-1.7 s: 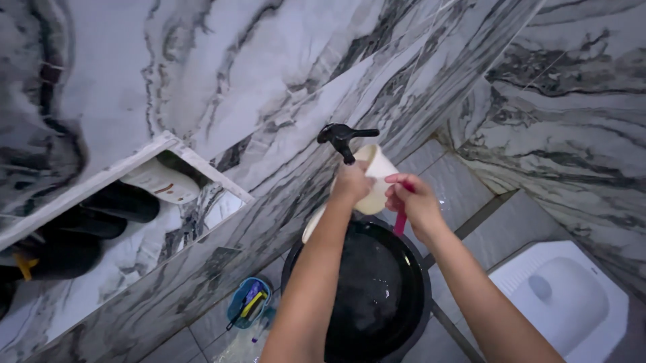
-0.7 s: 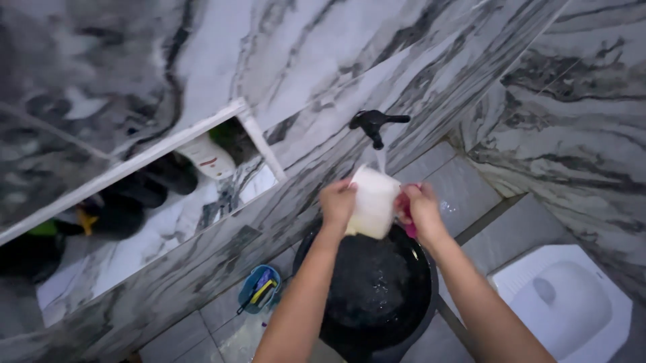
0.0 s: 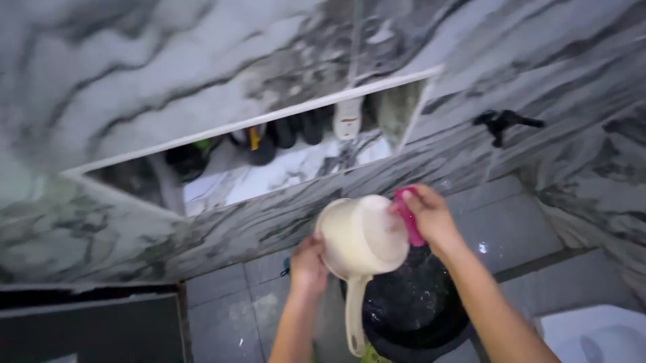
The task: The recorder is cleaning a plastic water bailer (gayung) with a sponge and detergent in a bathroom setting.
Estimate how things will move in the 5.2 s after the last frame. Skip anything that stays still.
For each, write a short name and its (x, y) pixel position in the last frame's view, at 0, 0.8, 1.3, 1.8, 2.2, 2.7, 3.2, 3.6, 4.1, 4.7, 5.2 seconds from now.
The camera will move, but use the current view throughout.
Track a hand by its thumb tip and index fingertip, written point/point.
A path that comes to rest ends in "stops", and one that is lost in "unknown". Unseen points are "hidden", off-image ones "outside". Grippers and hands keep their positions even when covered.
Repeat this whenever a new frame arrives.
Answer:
cream plastic water bailer: (360, 240) (193, 256) (189, 257) (191, 254) (225, 261) (305, 260) (444, 280) (550, 301) (623, 306) outside outside
pink handled brush: (409, 216) (178, 143) hidden hidden hidden hidden hidden hidden hidden hidden hidden
left hand: (322, 240)/(326, 233) (149, 283)/(157, 271) (146, 284)/(158, 272) (144, 280)/(159, 268) (180, 283)/(196, 268) (274, 301)/(268, 275) (339, 321)/(384, 341) outside outside/(508, 358) (542, 348)/(555, 349) (559, 330)/(561, 353)
right hand: (405, 193)/(399, 194) (193, 134)/(189, 122) unknown

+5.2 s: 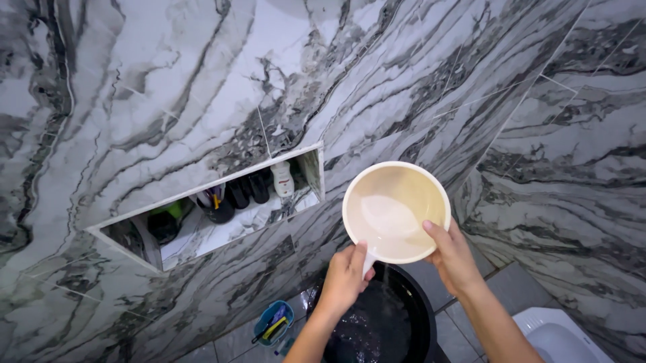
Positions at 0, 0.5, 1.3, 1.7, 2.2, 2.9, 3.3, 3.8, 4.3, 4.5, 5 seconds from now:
cream plastic water bailer: (396, 214) (386, 206) (348, 225) (311, 244) (300, 223) (336, 196) (377, 195) (391, 193) (396, 185) (400, 182) (398, 175)
left hand: (362, 242)/(376, 259) (362, 238)/(386, 262) (337, 250)/(363, 271) (305, 263)/(322, 287) (292, 248)/(313, 268) (312, 247)/(320, 250) (328, 237)/(332, 249) (333, 230)/(337, 245) (328, 234)/(336, 220) (330, 233)/(336, 221) (335, 229)/(341, 217)
right hand: (427, 222)/(424, 206) (388, 262)/(391, 227) (361, 246)/(353, 225) (306, 284)/(298, 259) (293, 266)/(293, 248) (325, 244)/(324, 230) (335, 244)/(337, 233) (338, 238)/(336, 224) (348, 224)/(347, 207) stops

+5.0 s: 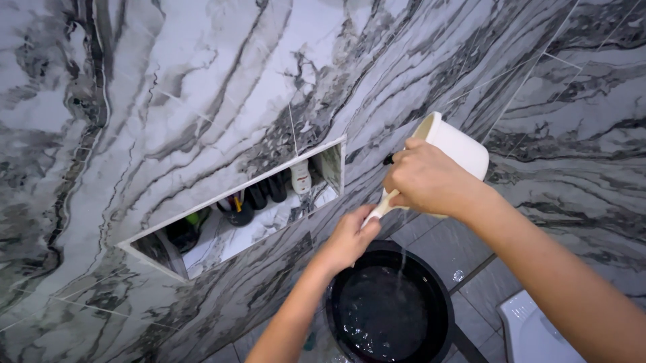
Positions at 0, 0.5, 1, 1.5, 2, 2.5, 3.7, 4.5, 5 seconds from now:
cream plastic water bailer: (442, 163) (424, 148) (398, 196) (395, 188) (397, 182) (385, 197) (277, 324) (272, 353) (270, 350)
left hand: (378, 221)/(378, 208) (347, 221)/(366, 196) (344, 210)/(351, 187) (350, 212)/(353, 200) (343, 211)/(349, 196) (349, 207)/(342, 188) (259, 307)/(264, 295) (271, 329)/(278, 329) (271, 328)/(276, 328)
right hand: (397, 210)/(400, 196) (404, 183)/(410, 169) (400, 189)/(404, 181) (394, 188)/(399, 181) (396, 185)/(404, 177) (385, 192)/(391, 186) (301, 272)/(298, 274) (305, 304)/(304, 304) (295, 314)/(290, 313)

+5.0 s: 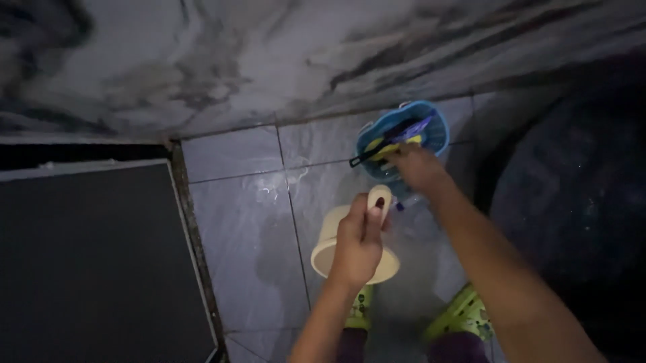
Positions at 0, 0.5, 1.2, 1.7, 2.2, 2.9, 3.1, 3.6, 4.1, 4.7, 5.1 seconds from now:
cream plastic water bailer: (353, 247) (352, 259) outside hidden hidden hidden hidden hidden hidden hidden hidden
left hand: (376, 204)/(384, 205) (378, 226)/(389, 229) outside unknown
right hand: (398, 164)/(387, 155) (398, 156)/(396, 152) outside unknown

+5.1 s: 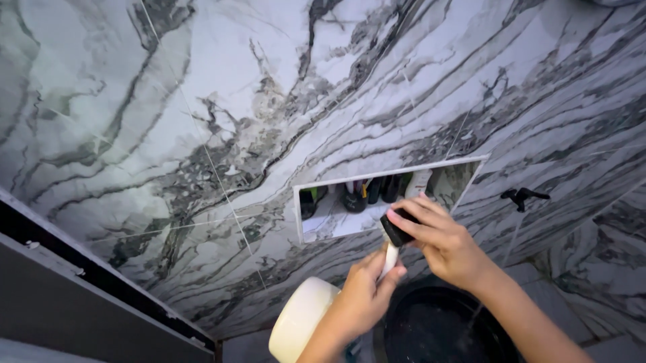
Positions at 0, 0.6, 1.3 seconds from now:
cream plastic water bailer: (308, 321) (306, 328) (350, 304)
dark scrub brush with white bristles: (400, 227) (396, 230) (402, 252)
left hand: (399, 270)/(396, 262) (399, 274)/(399, 264) (386, 242)/(387, 215)
right hand: (422, 239)/(392, 215) (421, 243)/(388, 222) (380, 263)/(389, 221)

